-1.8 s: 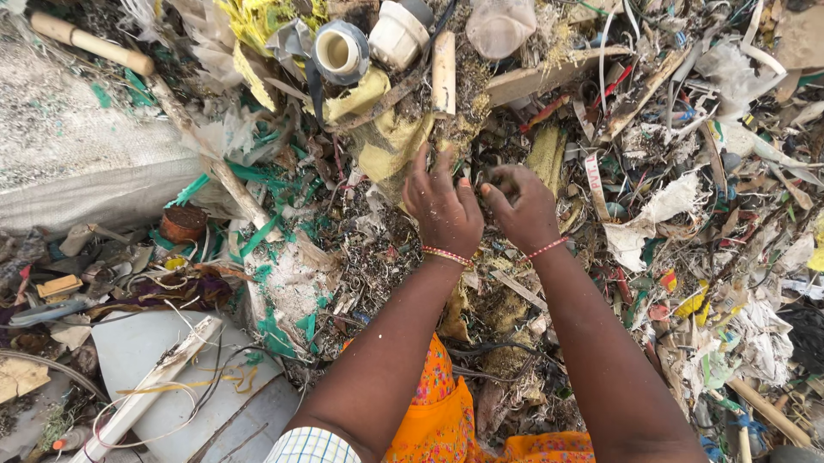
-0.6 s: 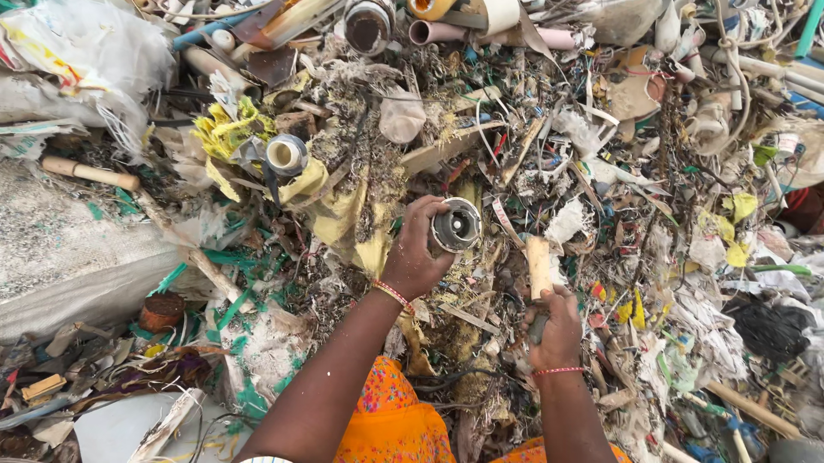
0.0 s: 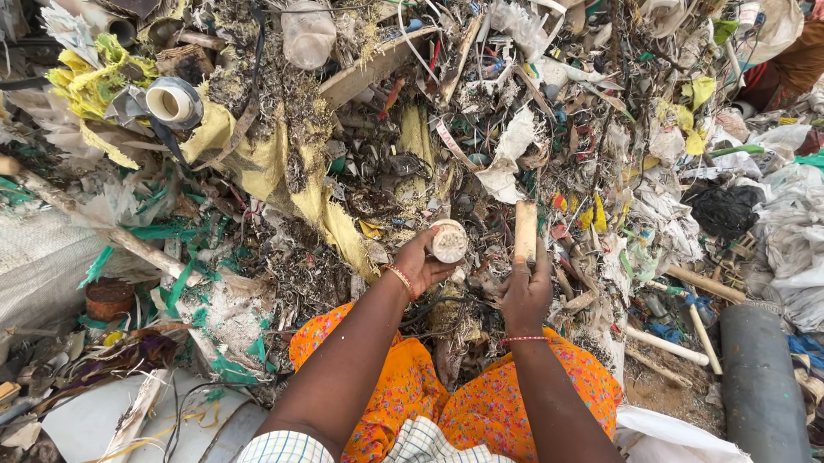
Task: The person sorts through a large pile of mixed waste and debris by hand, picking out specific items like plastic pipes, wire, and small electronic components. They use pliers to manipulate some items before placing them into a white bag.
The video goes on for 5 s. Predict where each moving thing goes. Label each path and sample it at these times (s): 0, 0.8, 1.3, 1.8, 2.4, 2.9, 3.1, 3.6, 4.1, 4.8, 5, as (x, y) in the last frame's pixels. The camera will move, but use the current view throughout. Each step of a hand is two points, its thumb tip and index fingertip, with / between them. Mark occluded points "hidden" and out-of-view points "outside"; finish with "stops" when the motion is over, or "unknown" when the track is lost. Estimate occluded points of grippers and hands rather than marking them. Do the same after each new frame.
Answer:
round white and grey pipe fitting: (447, 242) (431, 235) (446, 237) (458, 240) (461, 252) (481, 279) (488, 298) (481, 308) (487, 277) (393, 252) (407, 253)
short cream pipe piece: (525, 231) (490, 217) (519, 231) (534, 249) (512, 244) (505, 284) (546, 319) outside hidden hidden hidden
left hand: (432, 230)/(444, 236) (415, 220)/(433, 231) (445, 264)/(435, 218) (453, 266)/(446, 230) (459, 276)/(449, 236) (480, 276)/(479, 257) (480, 291)/(483, 276) (478, 297)/(480, 289) (486, 264)/(470, 273) (219, 108)/(170, 63) (223, 113)/(172, 72)
right hand: (517, 259)/(532, 240) (480, 249)/(485, 229) (515, 253)/(530, 232) (542, 255)/(553, 242) (497, 256)/(511, 235) (524, 273)/(512, 270) (587, 310)/(567, 305) (717, 419)/(720, 417) (488, 295)/(494, 263) (401, 249)/(400, 235) (416, 252)/(414, 235)

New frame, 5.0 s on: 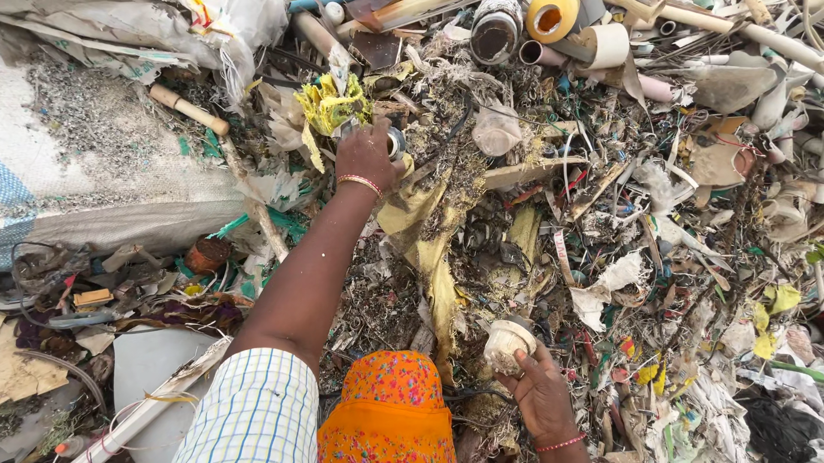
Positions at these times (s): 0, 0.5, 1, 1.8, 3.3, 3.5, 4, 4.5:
round white and grey pipe fitting: (510, 346) (524, 367) (583, 427) (568, 425) (546, 426) (546, 421) (570, 440) (577, 435)
long curved beige plastic strip: (528, 171) (553, 176) (561, 182) (553, 238) (533, 308) (583, 319) outside (528, 286)
left hand: (404, 164)/(385, 122) (503, 197)/(511, 173) (514, 190)/(517, 174) (518, 247)/(518, 231) (495, 295)/(502, 288) (557, 312)/(559, 312) (740, 356)/(730, 339) (512, 221)/(515, 217)
right hand: (521, 349)/(518, 330) (542, 377)/(536, 357) (608, 443)/(602, 422) (591, 439)/(583, 427) (568, 436)/(570, 424) (566, 433)/(572, 423) (590, 452)/(591, 437) (608, 455)/(603, 421)

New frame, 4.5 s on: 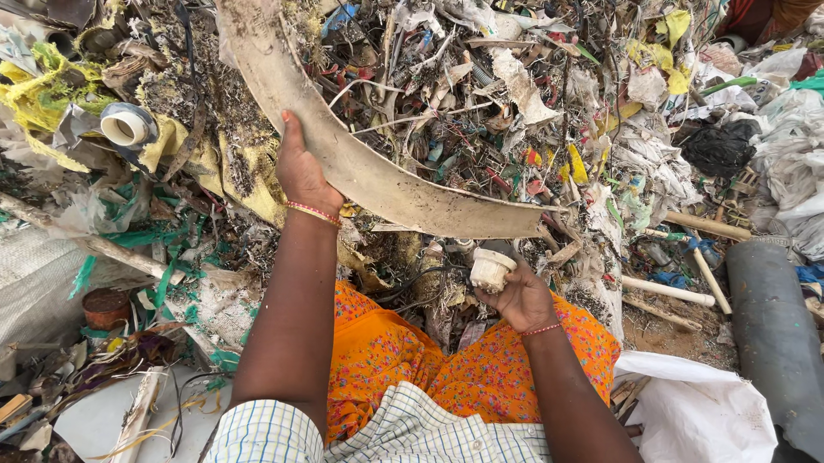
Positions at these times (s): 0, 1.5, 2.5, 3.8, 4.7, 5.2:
round white and grey pipe fitting: (492, 268) (466, 216) stops
long curved beige plastic strip: (354, 170) (300, 185) (352, 209) outside outside outside
translucent plastic cup: (229, 28) (229, 28) (229, 28) (229, 28) (229, 28) (204, 30)
left hand: (288, 114)/(308, 107) (339, 185)/(318, 162) (338, 197)/(305, 166) outside (374, 162)/(337, 152) (282, 115)/(323, 142)
right hand: (507, 270)/(498, 245) (526, 237)/(514, 222) (504, 249)/(497, 227) (508, 251)/(522, 226) (427, 238)/(425, 209) (275, 63)/(242, 20)

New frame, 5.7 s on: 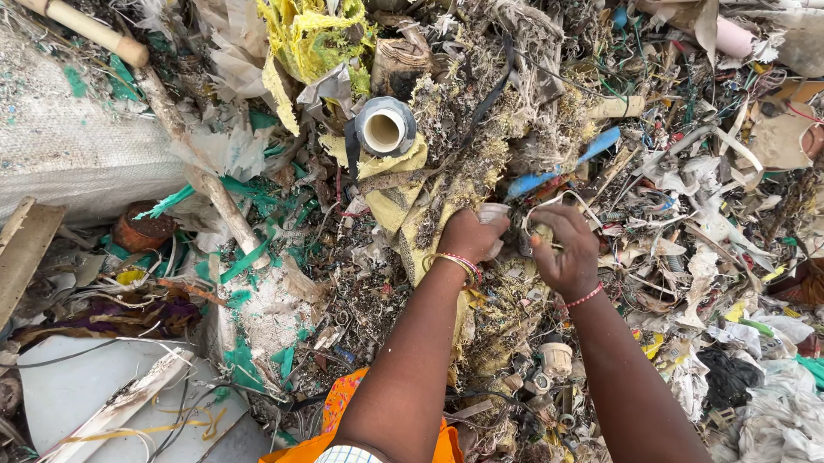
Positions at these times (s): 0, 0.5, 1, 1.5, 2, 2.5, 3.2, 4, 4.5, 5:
translucent plastic cup: (493, 217) (468, 212) (493, 231) (485, 238) (334, 303) (135, 389) stops
flattened blue pipe piece: (564, 163) (583, 213) (560, 277) (634, 382) (624, 388) (598, 337) (589, 305) (585, 323) (573, 313) (578, 305)
small grey valve with white insert: (538, 382) (538, 382) (538, 382) (538, 382) (538, 382) (538, 382) (530, 375) (597, 367) (584, 362) (579, 355)
left hand: (507, 222)/(490, 228) (470, 227)/(462, 227) (485, 239)/(479, 227) (472, 246)/(463, 217) (428, 225)/(409, 201) (528, 345)/(531, 330) (536, 335)/(538, 327) (569, 355)/(566, 340) (570, 345)/(551, 334) (574, 357)/(557, 333)
right hand: (531, 229)/(536, 213) (508, 243)/(552, 193) (542, 315)/(534, 300) (625, 394)/(630, 383) (626, 394)/(620, 387) (587, 374)/(584, 364) (520, 381)/(537, 374) (614, 387)/(606, 353) (569, 376)/(591, 346) (567, 370)/(595, 349)

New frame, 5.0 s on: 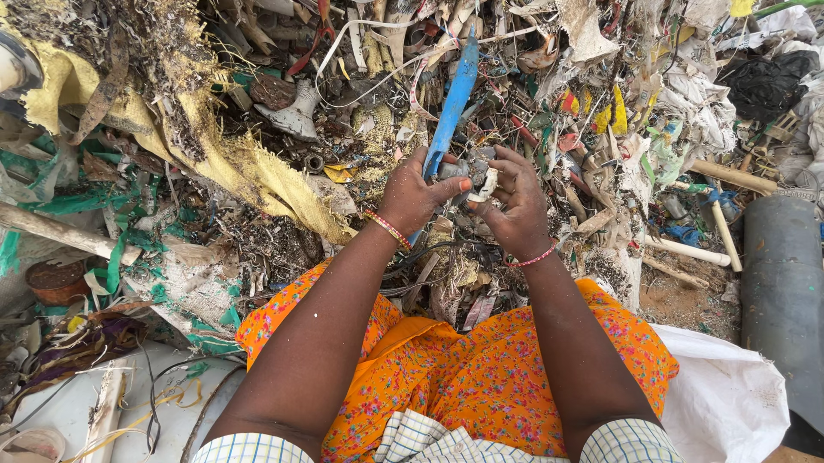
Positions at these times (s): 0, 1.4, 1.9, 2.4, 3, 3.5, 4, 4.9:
round white and grey pipe fitting: (483, 182) (483, 182) (483, 182) (483, 182) (492, 186) (463, 165) (306, 90) (363, 106)
flattened blue pipe piece: (448, 122) (606, 177) (664, 392) hidden hidden hidden hidden hidden
small grey valve with white insert: (475, 177) (580, 170) (660, 415) hidden hidden hidden hidden hidden
dirty grey-white broken plastic piece: (294, 113) (294, 113) (294, 113) (294, 113) (294, 113) (294, 113) (369, 132) (500, 164)
left hand: (468, 183)/(451, 165) (493, 193)/(495, 172) (476, 203)/(467, 179) (432, 168)/(429, 149) (406, 169)/(405, 149) (473, 195)/(446, 140) (330, 79)/(303, 78) (403, 105)/(366, 84)
right hand: (468, 200)/(493, 159) (611, 171)/(608, 161) (682, 411)/(701, 413) (609, 224)/(613, 211) (492, 202)/(503, 169) (479, 194)/(500, 156) (383, 147)/(374, 126) (551, 158)/(544, 145)

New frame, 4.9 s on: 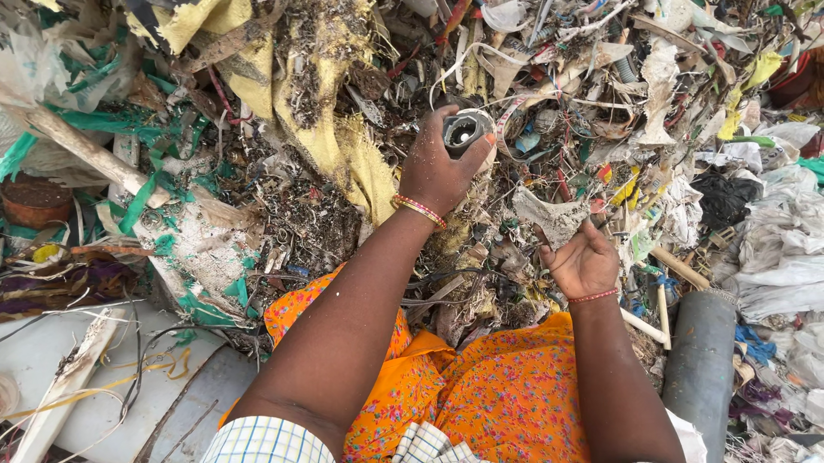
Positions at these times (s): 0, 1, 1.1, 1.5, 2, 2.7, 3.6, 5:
round white and grey pipe fitting: (467, 134) (482, 217) (484, 224) (495, 239) (491, 253) (497, 257) (472, 287) hidden
dirty grey-white broken plastic piece: (551, 216) (592, 247) (595, 245) (570, 237) (555, 253) (561, 251) (544, 261) (527, 247)
left hand: (492, 141)/(453, 110) (491, 204)/(471, 191) (490, 210)/(486, 195) (510, 217)/(506, 210) (521, 240)/(509, 227) (518, 230)/(519, 227) (514, 282)/(498, 266) (494, 261)/(486, 218)
right hand: (591, 221)/(584, 208) (562, 263)/(589, 268) (564, 264)/(595, 263) (574, 257)/(580, 241) (575, 246)/(559, 231) (597, 249)/(580, 234) (568, 265)/(554, 245) (566, 245)/(555, 235)

